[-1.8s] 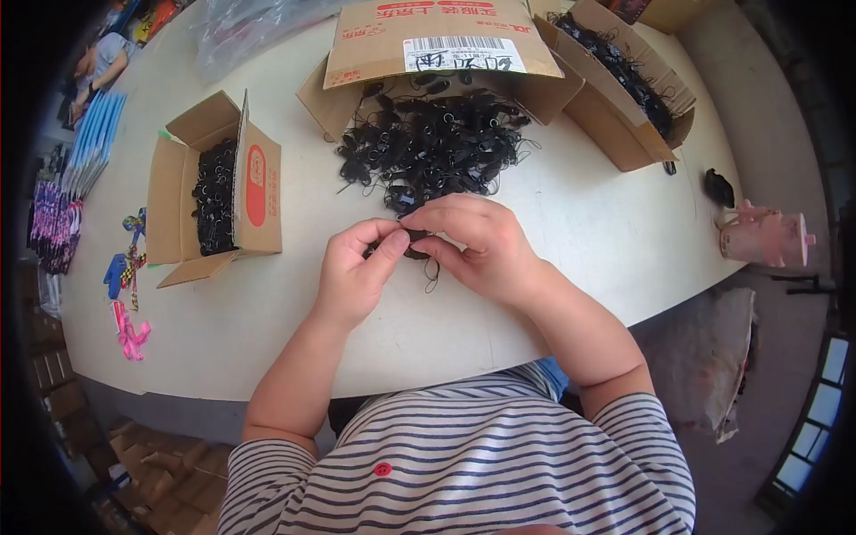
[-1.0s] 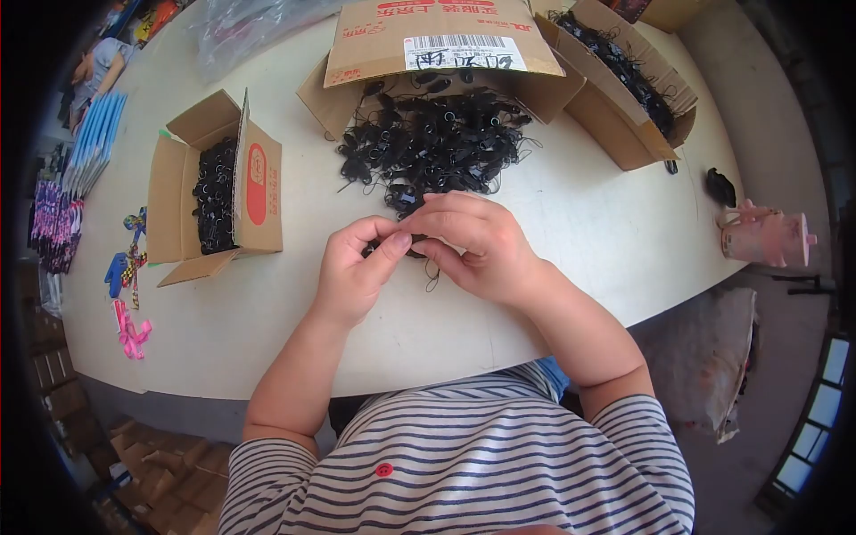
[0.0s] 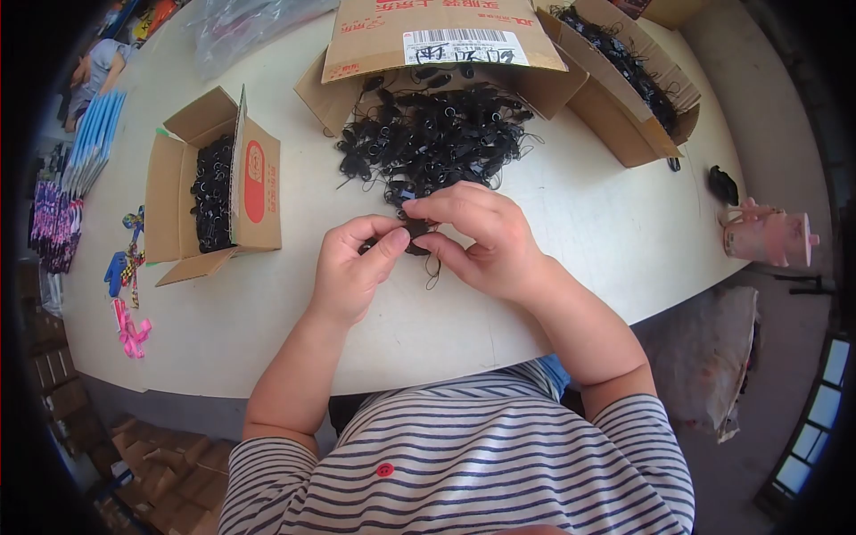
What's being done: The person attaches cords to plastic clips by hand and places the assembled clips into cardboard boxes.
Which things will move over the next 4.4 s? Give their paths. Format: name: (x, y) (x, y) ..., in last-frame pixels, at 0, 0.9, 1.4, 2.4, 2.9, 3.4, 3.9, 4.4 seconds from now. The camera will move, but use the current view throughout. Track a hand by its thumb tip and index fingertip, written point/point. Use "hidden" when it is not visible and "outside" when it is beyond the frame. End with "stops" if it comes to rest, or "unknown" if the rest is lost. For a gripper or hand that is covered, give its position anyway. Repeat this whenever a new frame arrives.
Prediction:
right hand: (425, 240)/(416, 212) (424, 243)/(416, 216) (426, 237)/(411, 224) (423, 243)/(409, 232) (425, 242)/(413, 217) stops

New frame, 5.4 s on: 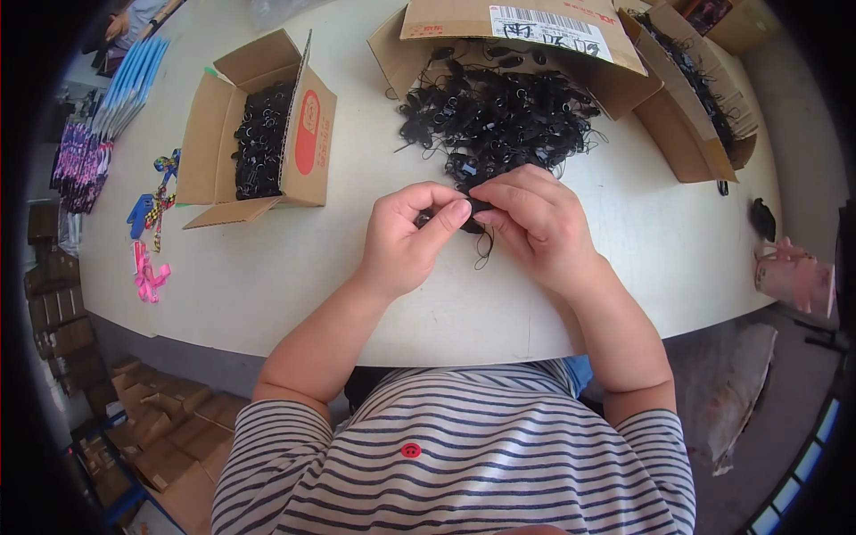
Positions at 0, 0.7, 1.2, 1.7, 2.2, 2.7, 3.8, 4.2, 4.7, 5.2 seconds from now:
handful of black plastic clips: (423, 218) (423, 221) (418, 218) (422, 220) (423, 223) (425, 229) (439, 240) (435, 237) stops
left hand: (462, 206)/(466, 210) (461, 207)/(466, 211) (457, 202)/(460, 213) (466, 209)/(461, 213) (480, 232)/(478, 192) (464, 215)/(463, 188) (477, 229)/(476, 198) (470, 224)/(469, 198) stops
right hand: (485, 216)/(485, 193) (486, 222)/(481, 196) (481, 218)/(478, 193) (484, 213)/(487, 185) (479, 230)/(483, 218) (495, 200)/(496, 191) (490, 198)/(487, 217) (498, 181)/(486, 196) (487, 200)/(478, 222) (488, 197)/(490, 223)

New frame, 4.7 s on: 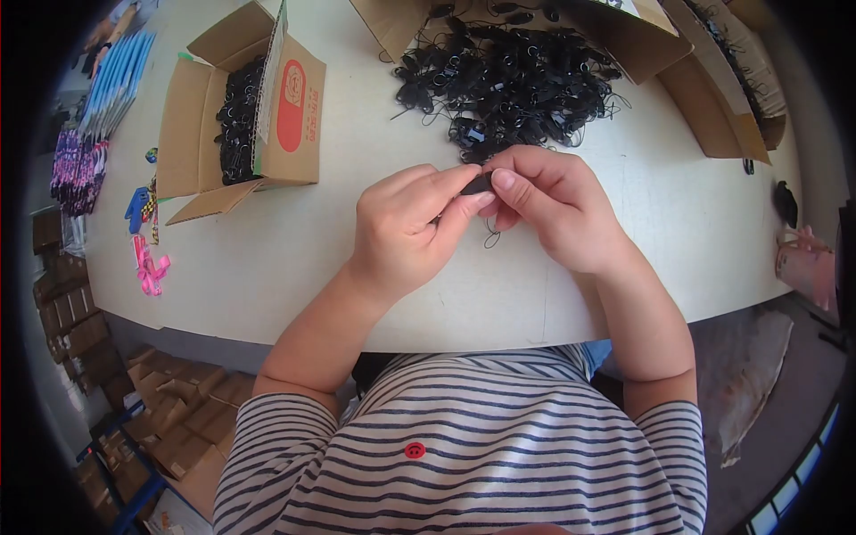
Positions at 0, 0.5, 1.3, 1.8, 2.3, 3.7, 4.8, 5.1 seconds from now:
black plastic clip with metal ring: (477, 185) (481, 186) (465, 165) (482, 181) hidden hidden hidden hidden
handful of black plastic clips: (435, 221) (434, 216) (433, 209) (448, 218) (443, 205) hidden hidden hidden
black clip with cord loop: hidden hidden hidden hidden hidden (474, 206) (486, 204) (498, 184)
left hand: (476, 196)/(473, 170) (481, 195)/(477, 173) (440, 146)/(473, 166) (463, 164)/(477, 196) (451, 152)/(492, 176) unknown
right hand: (497, 172)/(487, 197) (498, 168)/(501, 198) (495, 188)/(499, 174) (490, 191)/(483, 170) (798, 100)/(775, 81) (591, 157)/(582, 144) (533, 198)/(522, 175) (529, 196)/(519, 176)

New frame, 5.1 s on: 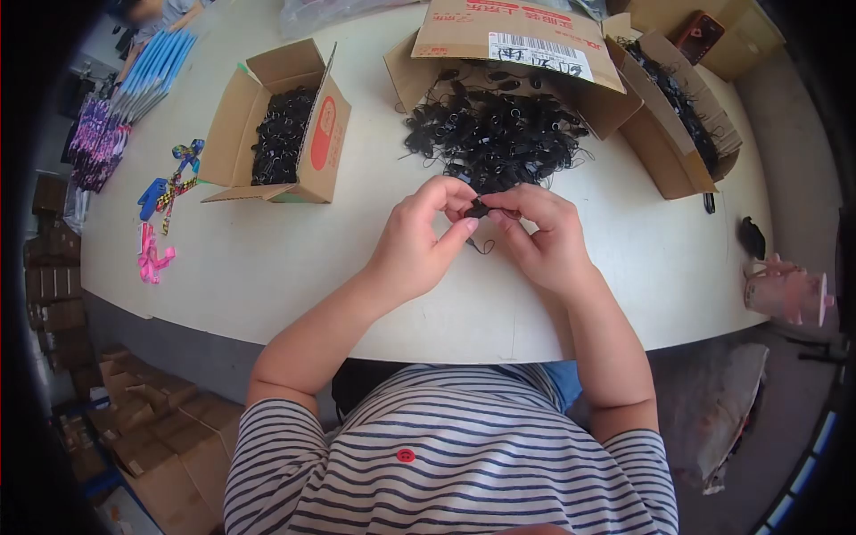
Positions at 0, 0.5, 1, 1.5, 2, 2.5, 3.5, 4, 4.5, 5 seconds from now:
black clip with cord loop: (477, 209) (481, 227) (486, 232) (483, 228) (479, 231) (478, 231) hidden hidden hidden hidden
left hand: (473, 222)/(470, 198) (471, 232)/(470, 201) (470, 229)/(473, 211) (470, 227)/(468, 205) (468, 226)/(466, 204) (466, 227)/(464, 207) (460, 237)/(461, 218) (469, 238)/(472, 228) (471, 229)/(479, 229) (469, 231)/(472, 228)
right hand: (501, 222)/(494, 205) (489, 236)/(486, 215) (481, 242)/(478, 224) (483, 240)/(482, 220) (491, 232)/(482, 222) (490, 235)/(483, 223) (571, 166)/(553, 176) (481, 247)/(469, 219) (484, 239)/(475, 217) (484, 238)/(478, 218)

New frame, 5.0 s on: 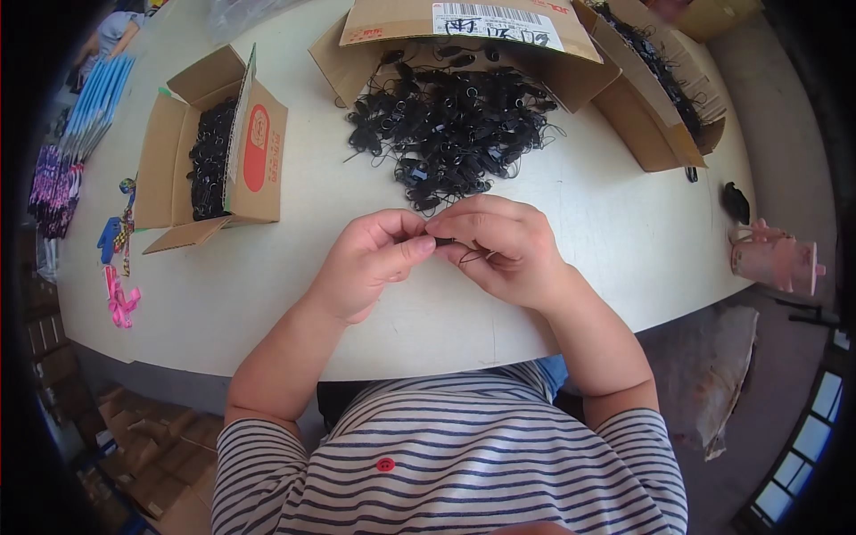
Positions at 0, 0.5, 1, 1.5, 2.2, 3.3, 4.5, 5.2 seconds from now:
black clip with cord loop: (443, 242) (444, 243) (442, 237) (442, 243) (430, 232) (388, 242) hidden hidden
black clip with cord loop: hidden hidden hidden hidden hidden hidden (425, 215) (438, 239)
left hand: (430, 242)/(432, 237) (427, 238)/(434, 239) (428, 237)/(435, 235) (426, 239)/(433, 236) (413, 234)/(416, 238) (390, 210)/(406, 211) (406, 216)/(416, 208) (422, 227)/(434, 227)
right hand: (447, 249)/(438, 230) (447, 246)/(438, 233) (448, 245)/(439, 225) (449, 248)/(443, 233) (470, 240)/(458, 226) (488, 202)/(496, 191) (468, 218)/(472, 212) (447, 251)/(439, 225)

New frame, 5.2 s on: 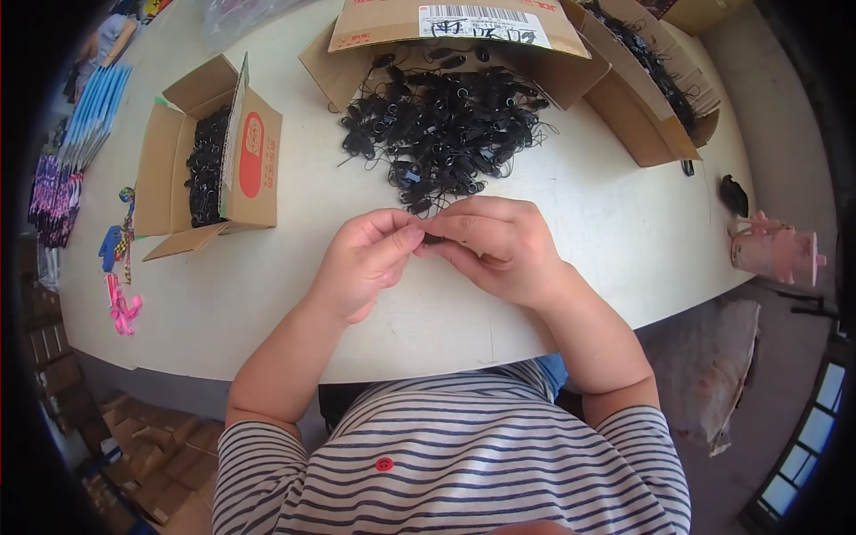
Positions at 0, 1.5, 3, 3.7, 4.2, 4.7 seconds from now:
black clip with cord loop: (431, 239) (385, 236) hidden hidden hidden hidden
left hand: (414, 228)/(427, 228) (378, 210)/(386, 225) (419, 250)/(417, 248) (422, 243)/(413, 238) (423, 240)/(426, 251) (420, 236)/(430, 248)
right hand: (440, 252)/(431, 226) (492, 201)/(475, 190) (451, 227)/(432, 220) (441, 231)/(434, 227) (439, 233)/(436, 226) (438, 245)/(431, 227)

